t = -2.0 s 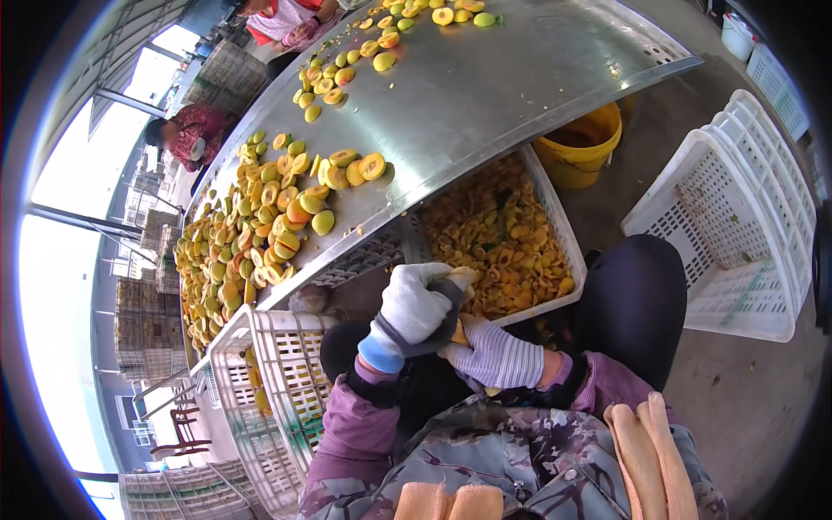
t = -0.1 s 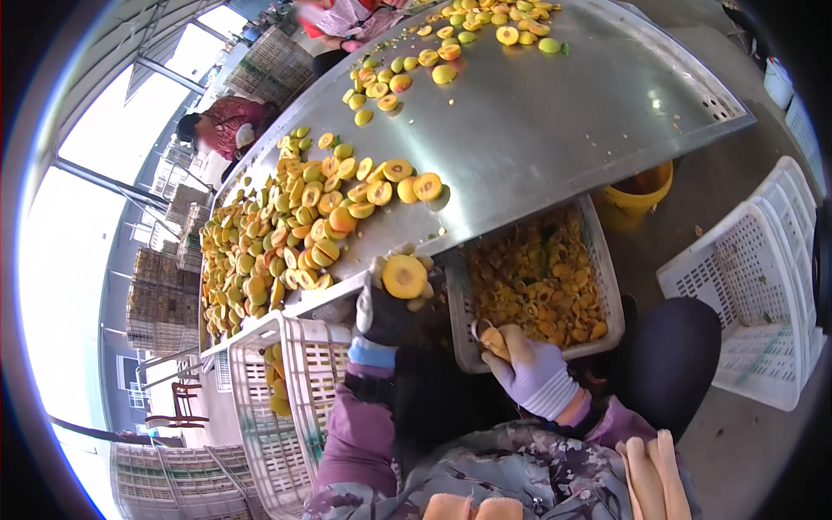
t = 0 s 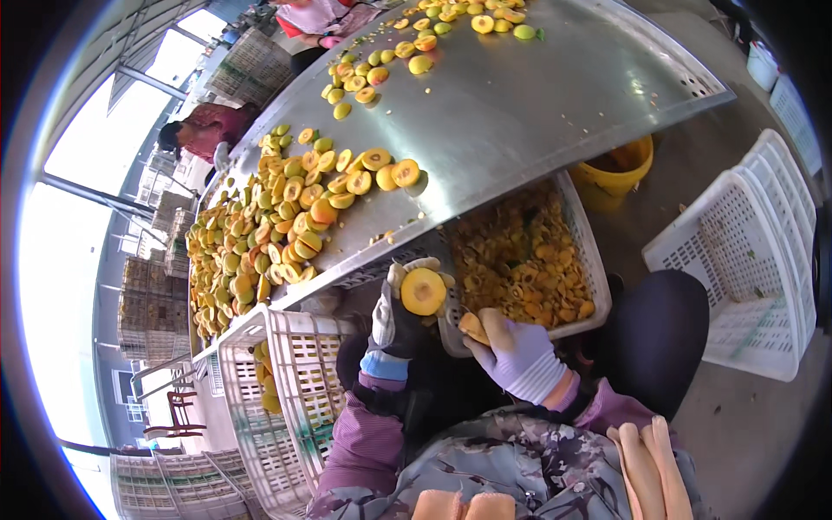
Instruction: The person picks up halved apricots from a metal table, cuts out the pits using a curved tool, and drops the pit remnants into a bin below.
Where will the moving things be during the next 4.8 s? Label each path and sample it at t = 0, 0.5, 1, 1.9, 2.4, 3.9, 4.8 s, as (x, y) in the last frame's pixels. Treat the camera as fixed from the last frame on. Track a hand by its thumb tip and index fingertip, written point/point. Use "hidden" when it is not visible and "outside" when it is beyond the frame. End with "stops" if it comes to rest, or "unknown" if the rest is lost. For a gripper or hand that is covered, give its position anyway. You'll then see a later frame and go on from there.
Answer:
curved pitting tool with wooden handle: (472, 326) (469, 332) (473, 328) (471, 341) (479, 354) (518, 310) (504, 304)
greenish apricot half: (422, 291) (459, 325) (467, 310) (475, 321) (488, 329) hidden hidden
yellow apricot half: (406, 173) (406, 173) (406, 173) (406, 173) (406, 173) (406, 173) (465, 269)
left hand: (390, 263)/(434, 267) (420, 293)/(471, 296) (435, 310)/(466, 281) (443, 280)/(482, 302) (454, 285)/(492, 319) (512, 262)/(512, 249) (434, 244)/(470, 243)
right hand: (469, 341)/(489, 325) (473, 351)/(487, 331) (465, 348)/(472, 334) (463, 361)/(472, 336) (463, 376)/(475, 387) (506, 326)/(517, 304) (499, 321)/(517, 301)

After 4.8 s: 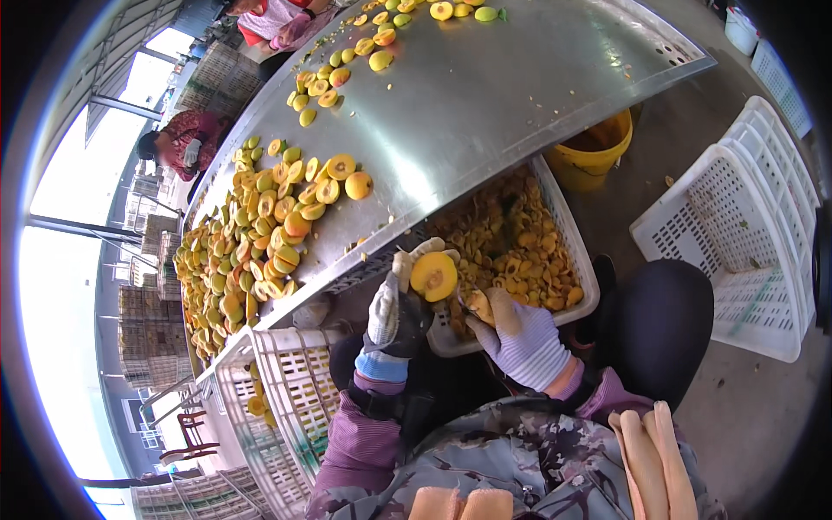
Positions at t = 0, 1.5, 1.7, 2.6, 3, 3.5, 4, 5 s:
curved pitting tool with wooden handle: (478, 305) (502, 323) (501, 315) (484, 307) (460, 333) (457, 335) (468, 348) (487, 320)
yellow apricot half: (433, 276) (329, 315) hidden hidden hidden hidden hidden hidden
yellow-green blushed apricot half: (313, 211) (313, 211) (313, 211) (385, 267) (434, 320) (445, 325) (461, 322) hidden
left hand: (398, 254)/(438, 246) (304, 324)/(308, 295) (208, 374)/(189, 364) (358, 271)/(374, 251) (393, 298)/(444, 290) (407, 298)/(460, 300) (454, 307)/(480, 310) (205, 379)/(178, 370)
right hand: (475, 324)/(492, 301) (489, 306)/(493, 322) (487, 311)/(492, 327) (469, 323)/(478, 326) (468, 353)/(480, 333) (457, 359)/(469, 341) (449, 365)/(444, 349) (476, 319)/(476, 333)

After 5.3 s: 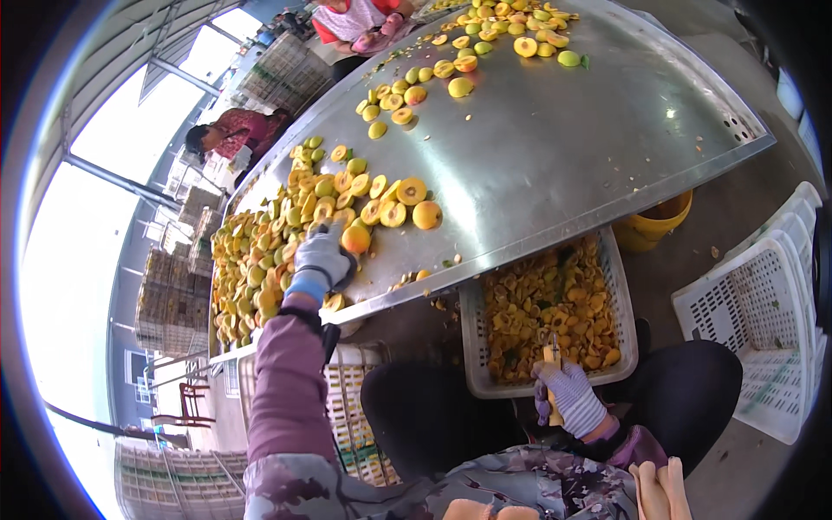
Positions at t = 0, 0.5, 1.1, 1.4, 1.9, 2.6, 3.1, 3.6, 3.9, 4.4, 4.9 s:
curved pitting tool with wooden handle: (551, 360) (521, 368) (506, 381) (500, 399) (511, 415) (551, 362) (551, 360) (511, 363) (499, 369) (510, 419) (478, 460)
orange-red apricot half: (355, 239) (431, 288) (496, 375) (501, 381) (512, 390) hidden hidden hidden hidden hidden hidden
orange apricot half: (426, 214) (426, 214) (426, 214) (426, 214) (426, 214) (426, 214) (439, 223) (498, 357) (483, 374) (479, 398) (474, 426)
left hand: (347, 254)/(338, 220) (406, 276)/(435, 263) (458, 356)/(503, 345) (461, 361)/(508, 361) (462, 364)/(520, 388) (307, 298)/(292, 264) (425, 221)/(442, 205) (478, 365)/(505, 322) (440, 365)/(497, 349) (495, 385)/(510, 379) (437, 400)/(492, 388)
right hand: (538, 365)/(540, 377) (510, 383)/(526, 363) (497, 398)/(515, 376) (490, 419)/(499, 400) (497, 433)/(508, 443) (536, 367)/(537, 379) (533, 373)/(542, 368) (504, 386)/(524, 364) (498, 395)/(510, 370) (485, 432)/(481, 405) (474, 484)/(484, 484)

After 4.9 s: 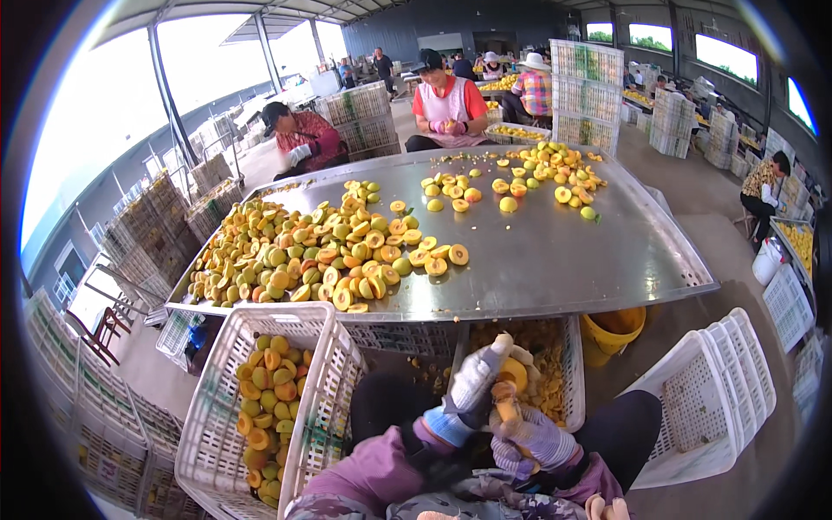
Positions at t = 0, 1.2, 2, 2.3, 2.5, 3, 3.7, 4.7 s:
curved pitting tool with wooden handle: (507, 406) (512, 414) (523, 381) (558, 256) (555, 197) (535, 182) (525, 279) (502, 373)
yellow apricot half: (435, 265) (444, 282) (485, 362) (473, 375) (454, 372) (438, 371) (463, 371) (502, 351)
left hand: (501, 346)/(523, 357) (438, 286)/(431, 277) (463, 343)/(483, 351) (453, 355)/(477, 365) (433, 356)/(457, 365) (416, 357)/(440, 365) (438, 354)/(463, 362) (478, 331)/(509, 341)
right hand: (502, 425)/(501, 436) (504, 421)/(521, 416) (515, 390)/(533, 381) (556, 267)/(564, 252) (557, 210)/(559, 189) (539, 193)/(544, 180) (528, 284)/(527, 269) (500, 390)/(516, 373)

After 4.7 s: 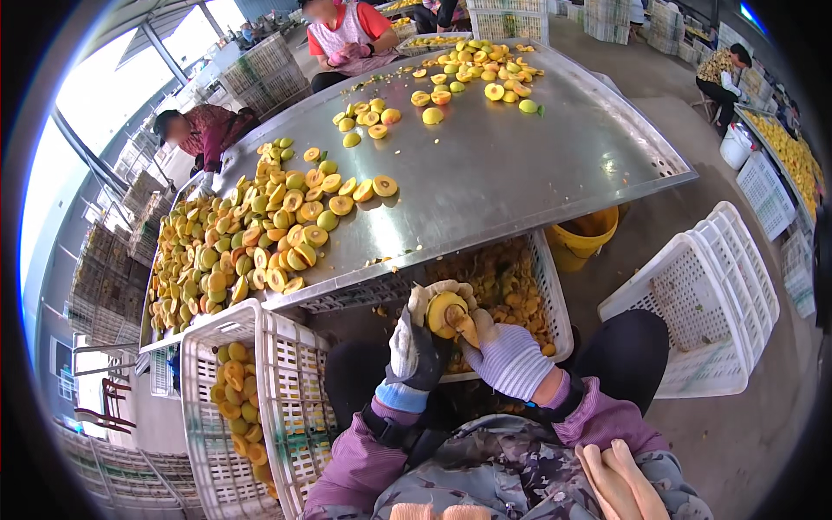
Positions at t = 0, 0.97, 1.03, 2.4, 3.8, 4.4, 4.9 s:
curved pitting tool with wooden handle: (462, 324) (453, 342) (454, 344) (495, 347) (560, 319) (727, 331) (752, 395)
stack of white plastic crates: (695, 305) (695, 305) (695, 305) (695, 305) (695, 305) (693, 300) (712, 357)
yellow apricot half: (445, 313) (439, 330) (439, 332) (326, 308) hidden hidden hidden
left hand: (412, 291)/(457, 288) (395, 308)/(442, 307) (396, 309)/(444, 310) (334, 298)/(326, 302) (420, 271)/(423, 251) (412, 272)/(413, 252) (417, 267)/(413, 247)
right hand: (464, 345)/(478, 320) (454, 361)/(466, 335) (453, 364)/(463, 339) (498, 359)/(501, 358) (557, 321)/(561, 319) (723, 341)/(733, 329) (755, 401)/(763, 389)

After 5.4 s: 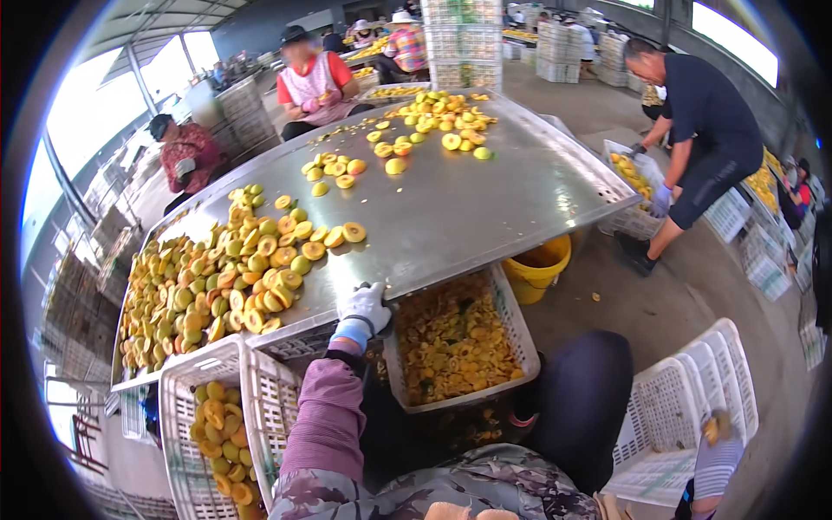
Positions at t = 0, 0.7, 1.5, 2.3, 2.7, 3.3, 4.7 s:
curved pitting tool with wooden handle: (712, 428) (503, 352) (509, 351) (454, 342) (445, 361) (448, 367) hidden
yellow-orange apricot half: (354, 233) (348, 239) (367, 283) (429, 330) (426, 347) (430, 354) hidden
left hand: (385, 308)/(383, 289) (349, 246)/(340, 232) (368, 276)/(369, 274) (408, 327)/(421, 308) (405, 325)/(420, 312) (413, 340)/(431, 321) (453, 327)/(451, 331)
right hand: (707, 431)/(710, 423) (491, 348)/(498, 339) (495, 346)/(504, 342) (456, 353)/(463, 338) (453, 376)/(459, 358) (451, 382)/(458, 361) (433, 390)/(432, 381)

